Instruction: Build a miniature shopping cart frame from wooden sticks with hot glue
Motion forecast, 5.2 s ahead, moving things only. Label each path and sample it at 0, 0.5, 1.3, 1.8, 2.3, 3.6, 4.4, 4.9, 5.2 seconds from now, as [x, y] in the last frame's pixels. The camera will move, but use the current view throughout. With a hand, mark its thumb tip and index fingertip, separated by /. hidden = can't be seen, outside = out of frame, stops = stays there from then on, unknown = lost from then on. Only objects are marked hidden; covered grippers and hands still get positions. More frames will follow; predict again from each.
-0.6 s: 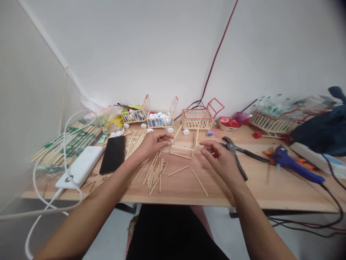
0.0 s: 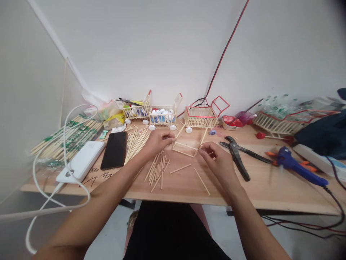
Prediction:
left hand: [174, 140]/[174, 142] [174, 139]/[173, 141] [169, 136]/[170, 138] [179, 129]/[178, 132] [171, 135]/[176, 129] [170, 136]/[171, 138] [167, 145]/[171, 136] [180, 154]/[187, 149] [180, 153]/[187, 148]
right hand: [201, 151]/[200, 151] [210, 140]/[203, 134] [202, 145]/[198, 146] [194, 152]/[193, 154] [190, 152]/[191, 151] [206, 146]/[206, 151] [202, 147]/[203, 151] [202, 148]/[201, 151] [202, 148]/[201, 154]

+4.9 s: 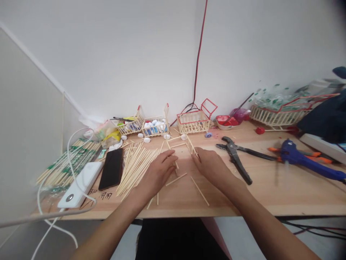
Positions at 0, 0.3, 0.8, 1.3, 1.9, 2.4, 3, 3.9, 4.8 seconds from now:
short wooden stick: [200, 191] [200, 191] [200, 191] [200, 191] [199, 190] [199, 184] [220, 170] [224, 169] [204, 178]
left hand: [173, 165]/[179, 159] [172, 164]/[178, 158] [168, 166]/[175, 159] [168, 168]/[175, 159] [167, 164]/[174, 158] [165, 163]/[172, 157] [198, 196]/[203, 195] [163, 189]/[170, 190] [205, 183]/[208, 185]
right hand: [195, 155]/[196, 158] [195, 156]/[196, 161] [193, 158]/[195, 161] [195, 165]/[197, 154] [200, 186]/[204, 189] [204, 183]/[205, 187] [219, 171]/[218, 156] [223, 167]/[222, 172] [249, 161]/[243, 164]

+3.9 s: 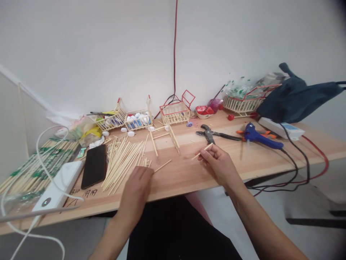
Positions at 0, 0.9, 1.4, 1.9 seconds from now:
short wooden stick: [202, 152] [186, 162] [182, 162] [182, 164]
blue hot glue gun: [258, 136] [258, 136] [255, 134] [253, 145]
left hand: [149, 177]/[156, 176] [186, 166]/[189, 167] [185, 166]/[187, 169] [183, 166]/[185, 166]
right hand: [200, 149]/[200, 154] [220, 142]/[216, 145] [257, 138]/[259, 134] [251, 156]/[240, 158]

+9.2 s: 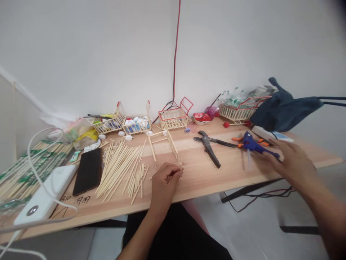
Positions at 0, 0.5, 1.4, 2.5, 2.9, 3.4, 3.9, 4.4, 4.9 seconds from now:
short wooden stick: [179, 168] [176, 168] [173, 165] [173, 164] [172, 163] [170, 161] [162, 156] stops
left hand: [180, 171]/[183, 174] [177, 170]/[179, 172] [165, 174]/[167, 170] [153, 174]/[153, 170] [158, 166]/[155, 165] [155, 159]/[152, 161] [150, 151]/[147, 152] [149, 153]/[147, 153] [151, 154]/[149, 154]
right hand: [263, 149]/[266, 139] [182, 171]/[182, 170] [175, 170]/[175, 167] [176, 165]/[173, 166] [176, 164]/[173, 165] [174, 161]/[171, 164] [166, 155]/[166, 158] [165, 157]/[165, 160] [164, 158]/[165, 161]

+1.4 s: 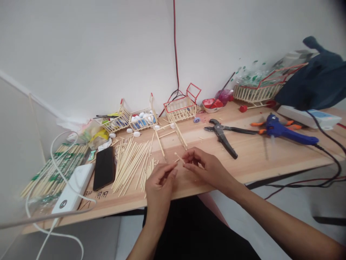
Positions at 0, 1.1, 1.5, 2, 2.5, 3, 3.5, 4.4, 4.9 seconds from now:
short wooden stick: [182, 160] [182, 158] [181, 157] [179, 155] [170, 151] stops
left hand: [174, 170]/[176, 165] [162, 170]/[162, 165] [167, 161]/[164, 160] [163, 154]/[161, 156] [157, 147]/[155, 147] [157, 148]/[155, 148] [158, 149]/[156, 149] stops
right hand: [185, 164]/[184, 161] [185, 159]/[182, 160] [185, 158]/[183, 159] [183, 155]/[181, 158] [174, 150]/[175, 153] stops

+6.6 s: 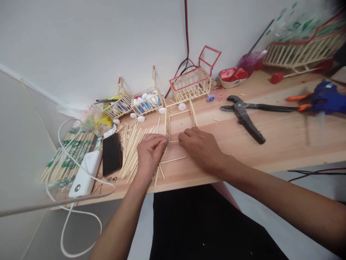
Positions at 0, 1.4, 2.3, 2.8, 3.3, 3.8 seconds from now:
left hand: [166, 140]/[169, 141] [190, 143]/[193, 146] [188, 141]/[190, 144] [173, 137]/[180, 133] [163, 140]/[170, 127] [169, 141]/[174, 134]
right hand: [183, 141]/[183, 144] [199, 127]/[203, 129] [197, 133]/[203, 139] [196, 135]/[201, 140] [198, 134]/[204, 140] [199, 134]/[207, 140]

